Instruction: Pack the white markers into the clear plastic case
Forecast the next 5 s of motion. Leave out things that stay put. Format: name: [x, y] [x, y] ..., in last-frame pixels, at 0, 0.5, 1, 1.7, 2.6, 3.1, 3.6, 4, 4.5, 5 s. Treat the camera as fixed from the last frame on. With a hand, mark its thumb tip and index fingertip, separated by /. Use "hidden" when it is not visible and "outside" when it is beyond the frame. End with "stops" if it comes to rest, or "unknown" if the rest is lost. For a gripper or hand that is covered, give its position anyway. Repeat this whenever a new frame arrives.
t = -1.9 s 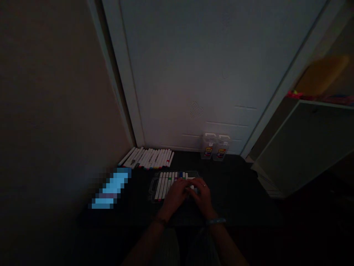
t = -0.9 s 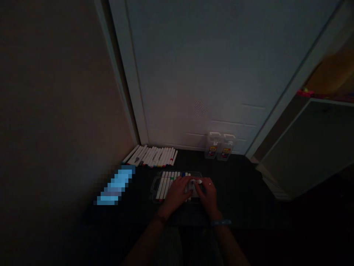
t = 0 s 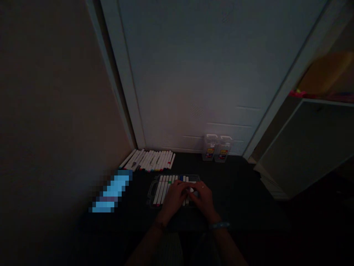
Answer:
white marker with dark band: [191, 190] [187, 188] [190, 189] [193, 188] [196, 188] [189, 191] [192, 188] [192, 187] [196, 183] [206, 184]
right hand: [189, 193]/[188, 188] [189, 192]/[188, 188] [190, 192]/[189, 188] [191, 191]/[190, 188] [194, 190]/[192, 187] [189, 195]/[186, 189] [192, 190]/[189, 185] [192, 190]/[189, 185] [194, 187]/[193, 183] [204, 184]/[200, 182]

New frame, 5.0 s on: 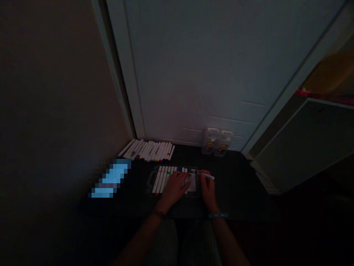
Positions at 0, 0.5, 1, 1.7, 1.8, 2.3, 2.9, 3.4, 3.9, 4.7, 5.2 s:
white marker with dark band: [205, 175] [198, 178] [199, 175] [192, 176] [190, 179] [187, 178] [188, 180] stops
left hand: [190, 183]/[192, 176] [189, 180]/[188, 175] [187, 181]/[188, 170] [183, 179]/[187, 170] [183, 179]/[186, 170] [181, 179]/[186, 169] [185, 179]/[187, 170] [185, 180]/[190, 171] [186, 180]/[190, 172] [194, 194]/[191, 174] [193, 198]/[191, 174]
right hand: [203, 175]/[199, 173] [197, 177]/[192, 173] [198, 175]/[195, 172] [192, 178]/[190, 173] [190, 180]/[188, 175] [187, 185]/[185, 178] [193, 180]/[190, 175] [194, 178]/[194, 171] [190, 181]/[191, 171] stops

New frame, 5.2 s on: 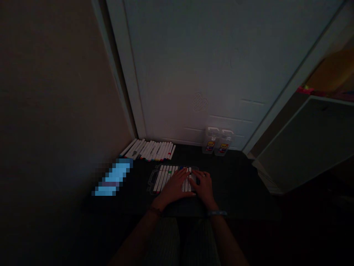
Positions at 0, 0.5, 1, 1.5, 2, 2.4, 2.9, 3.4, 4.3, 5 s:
left hand: [194, 197]/[192, 173] [193, 195]/[192, 175] [193, 194]/[192, 175] [193, 195]/[192, 174] [193, 194]/[193, 176] [193, 193]/[193, 176] [191, 186]/[193, 177] [188, 182]/[192, 178] [185, 179]/[188, 171] [184, 179]/[187, 169]

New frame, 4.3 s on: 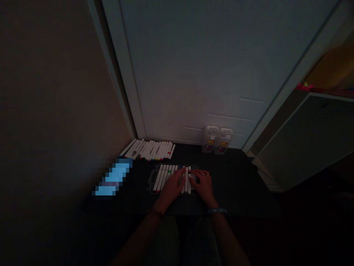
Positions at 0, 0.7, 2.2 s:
left hand: [185, 178]/[187, 170] [184, 178]/[186, 168] [175, 184]/[176, 172]

